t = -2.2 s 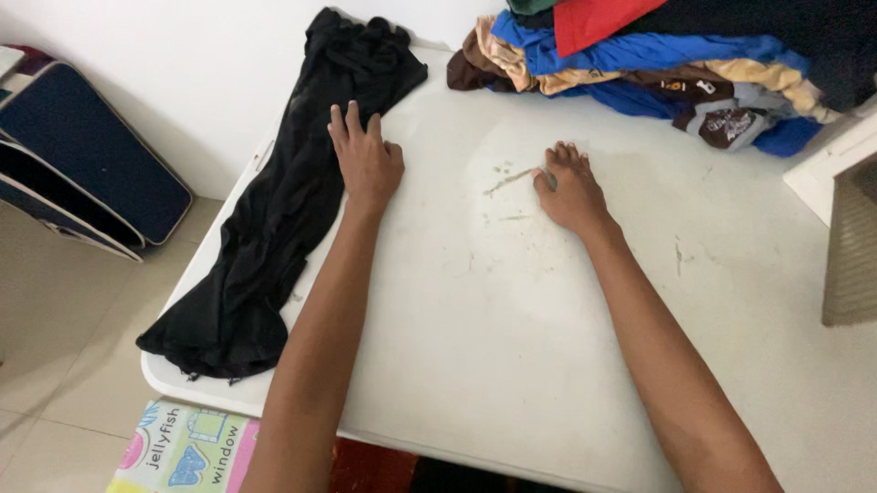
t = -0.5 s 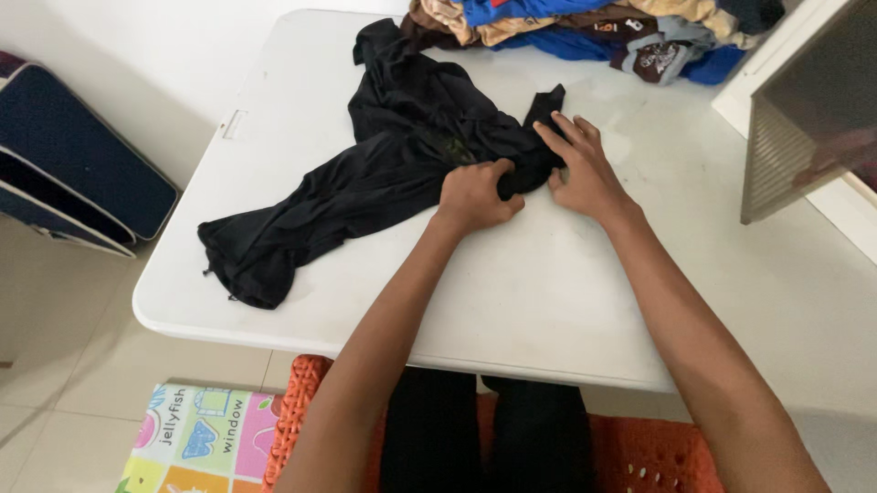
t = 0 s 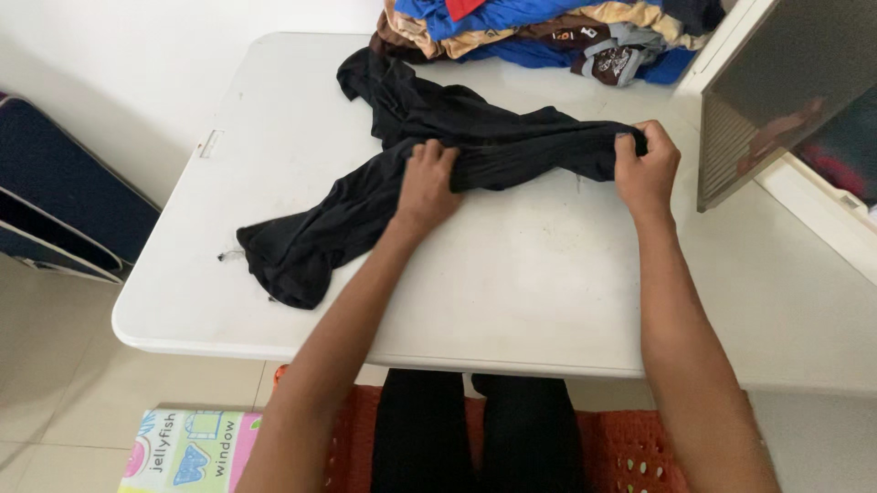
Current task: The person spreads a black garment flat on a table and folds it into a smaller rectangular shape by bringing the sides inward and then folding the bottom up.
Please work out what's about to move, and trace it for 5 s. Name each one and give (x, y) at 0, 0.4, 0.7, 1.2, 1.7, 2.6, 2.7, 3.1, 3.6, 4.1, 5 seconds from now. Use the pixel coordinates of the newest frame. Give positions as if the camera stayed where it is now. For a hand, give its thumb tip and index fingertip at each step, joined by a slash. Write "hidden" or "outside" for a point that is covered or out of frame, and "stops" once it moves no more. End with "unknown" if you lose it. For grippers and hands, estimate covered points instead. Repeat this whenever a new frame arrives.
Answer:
black T-shirt: (425, 144) (451, 137) (479, 180) (458, 176) (484, 184) (475, 202) (498, 214) (502, 231) (481, 175) (476, 181) (477, 147)
left hand: (454, 189)/(456, 148) (423, 184)/(430, 144) (493, 211)/(492, 208) (448, 156)/(443, 166) (461, 184)/(445, 173) (440, 198)/(423, 192) (465, 201)/(449, 199) (423, 211)/(426, 201) (399, 164)/(377, 130) (349, 151)/(337, 129) (359, 48)/(349, 18)
right hand: (626, 136)/(628, 140) (655, 105)/(655, 103) (534, 185)/(531, 141) (535, 184)/(558, 177) (616, 112)/(607, 123) (564, 188)/(590, 124) (576, 195)/(576, 145) (610, 135)/(616, 121) (582, 158)/(599, 120) (595, 184)/(604, 164) (592, 54)/(634, 7)

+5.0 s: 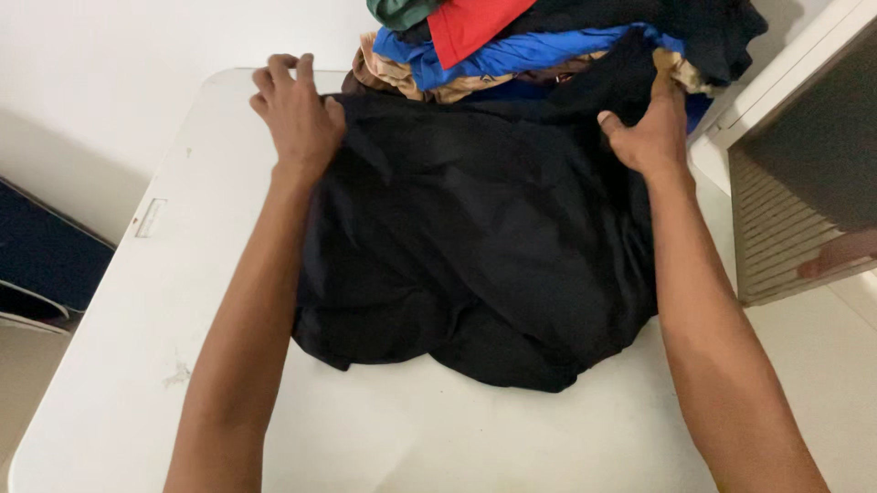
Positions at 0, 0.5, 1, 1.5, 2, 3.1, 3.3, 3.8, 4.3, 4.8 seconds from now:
black T-shirt: (473, 226) (467, 249) (452, 254) (456, 245) (462, 236) (451, 251) (453, 244) (462, 260) (455, 295) (467, 286)
left hand: (329, 107)/(317, 73) (395, 232)/(395, 224) (405, 351)/(404, 330) (367, 299)/(370, 289) (385, 319)/(369, 281) (207, 339)/(218, 310) (234, 348)/(250, 314) (225, 310)/(232, 285) (218, 374)/(236, 337) (236, 353)/(257, 327)
right hand: (605, 115)/(653, 63) (592, 217)/(602, 214) (571, 329)/(572, 308) (542, 318)/(546, 314) (506, 307)/(537, 250) (549, 299)/(577, 241) (588, 281)/(584, 252) (695, 229)/(686, 219) (645, 396)/(659, 317) (786, 339)/(770, 316)

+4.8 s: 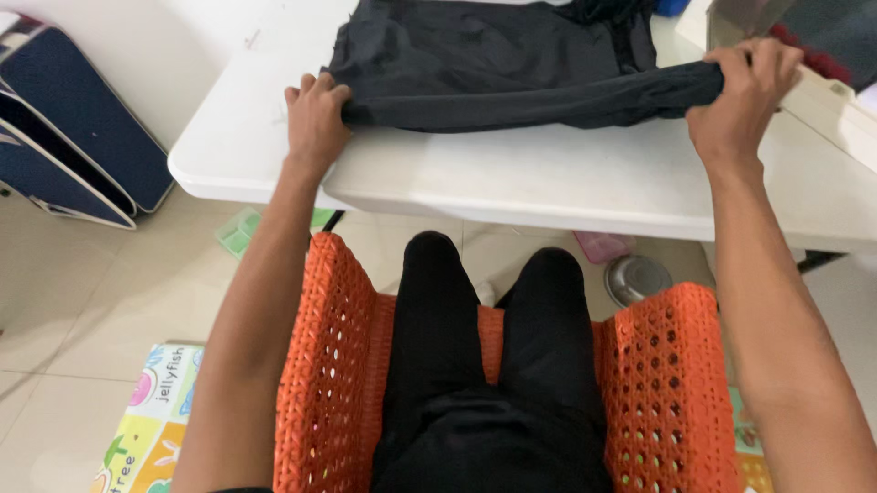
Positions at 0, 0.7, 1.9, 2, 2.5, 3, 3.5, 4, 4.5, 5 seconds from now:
black T-shirt: (500, 58) (498, 87) (507, 99) (506, 99) (503, 109) (500, 103) (502, 101) (499, 99) (493, 95) (499, 99)
left hand: (331, 120)/(347, 101) (455, 129)/(443, 107) (468, 180)/(455, 174) (466, 191)/(457, 174) (419, 138)/(414, 128) (385, 155)/(356, 124) (413, 148)/(382, 117) (329, 164)/(320, 153) (289, 143)/(285, 149) (285, 143)/(273, 157)
right hand: (721, 104)/(707, 78) (623, 146)/(634, 124) (618, 218)/(626, 204) (620, 219)/(624, 203) (628, 168)/(632, 156) (617, 173)/(640, 145) (608, 172)/(643, 141) (558, 172)/(570, 148) (366, 201)/(372, 172) (373, 191)/(372, 179)

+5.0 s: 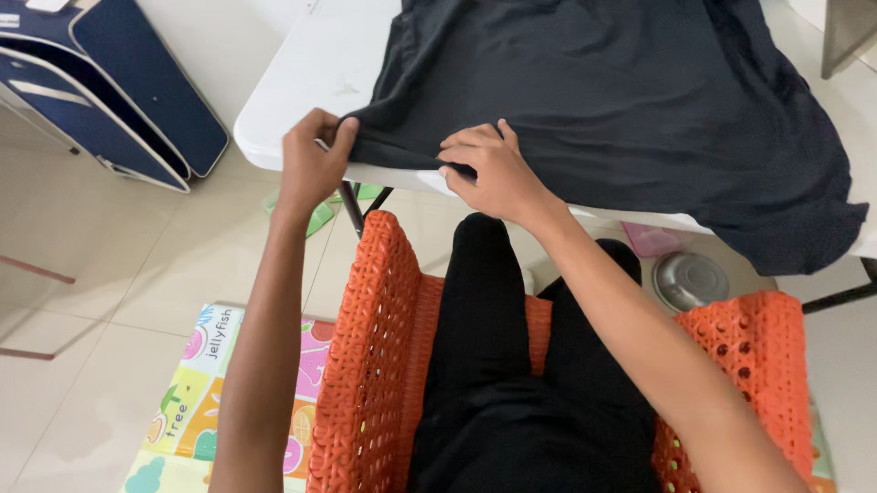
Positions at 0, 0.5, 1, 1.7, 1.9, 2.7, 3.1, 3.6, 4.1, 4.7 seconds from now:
black T-shirt: (589, 85) (620, 96) (574, 100) (605, 103) (610, 102) (587, 100) (575, 93) (548, 101) (551, 101) (567, 98)
left hand: (353, 122)/(339, 136) (519, 99)/(521, 80) (709, 169)/(709, 150) (729, 166)/(713, 141) (736, 186)/(720, 145) (749, 197)/(728, 131) (728, 103)/(716, 94) (700, 74)/(693, 65) (737, 42)/(737, 31) (748, 42)/(742, 33)
right hand: (441, 178)/(439, 165) (825, 131)/(815, 124) (792, 175)/(812, 167) (868, 172)/outside (870, 166)/outside outside (816, 77)/(816, 77) (774, 56)/(771, 47) (771, 55)/(787, 58) (832, 85)/(850, 90)

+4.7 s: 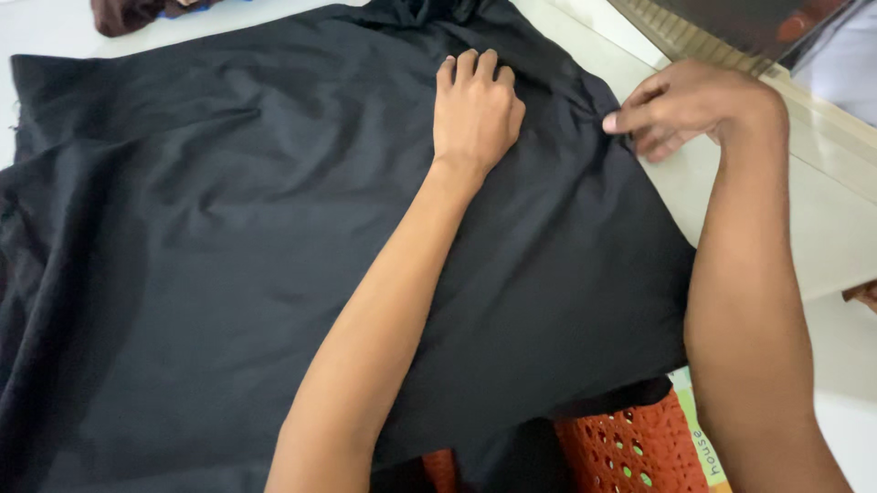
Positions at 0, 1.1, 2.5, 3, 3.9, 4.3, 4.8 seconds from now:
black T-shirt: (336, 240) (358, 247) (338, 253) (348, 246) (350, 228) (356, 223) (337, 215)
left hand: (511, 94)/(500, 81) (532, 113)/(517, 94) (528, 124)/(513, 95) (405, 79)/(376, 46) (410, 77)/(376, 45) (433, 20)/(414, 5) outside
right hand: (613, 129)/(626, 119) (680, 140)/(679, 154) (531, 28)/(532, 10) (527, 27)/outside (465, 8)/outside outside outside

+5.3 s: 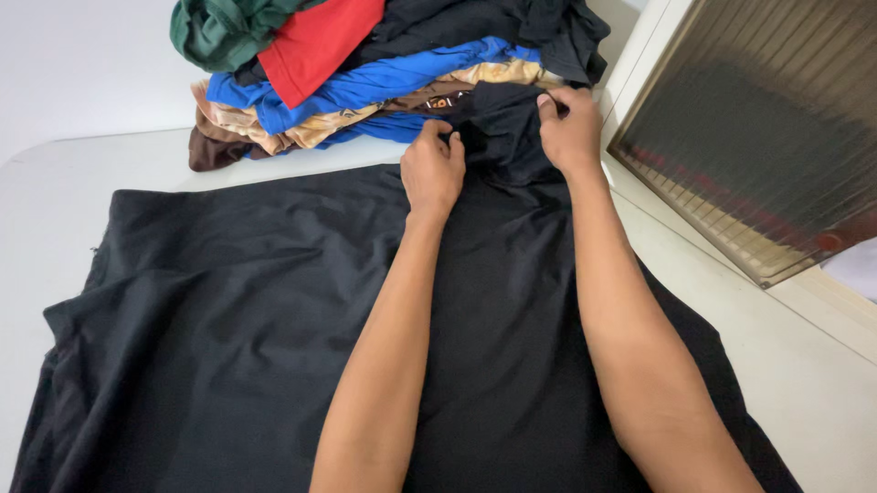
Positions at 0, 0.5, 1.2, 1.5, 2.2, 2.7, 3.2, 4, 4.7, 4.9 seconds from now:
black T-shirt: (377, 342) (373, 338) (379, 335) (379, 341) (381, 340) (378, 340) (377, 342) (380, 346) (375, 370) (398, 364)
left hand: (457, 136)/(449, 133) (486, 170)/(468, 165) (480, 158)/(455, 103) (481, 161)/(462, 107) (485, 141)/(440, 98) (482, 119)/(482, 125) (486, 155)/(471, 130) (471, 138)/(442, 81) (451, 161)/(447, 141) (374, 211)/(361, 190)
right hand: (540, 102)/(543, 95) (507, 121)/(514, 113) (508, 128)/(514, 113) (551, 100)/(552, 98) (533, 117)/(520, 92) (518, 96)/(513, 88) (521, 99)/(521, 83) (525, 111)/(538, 75) (501, 154)/(509, 114) (426, 219)/(435, 191)

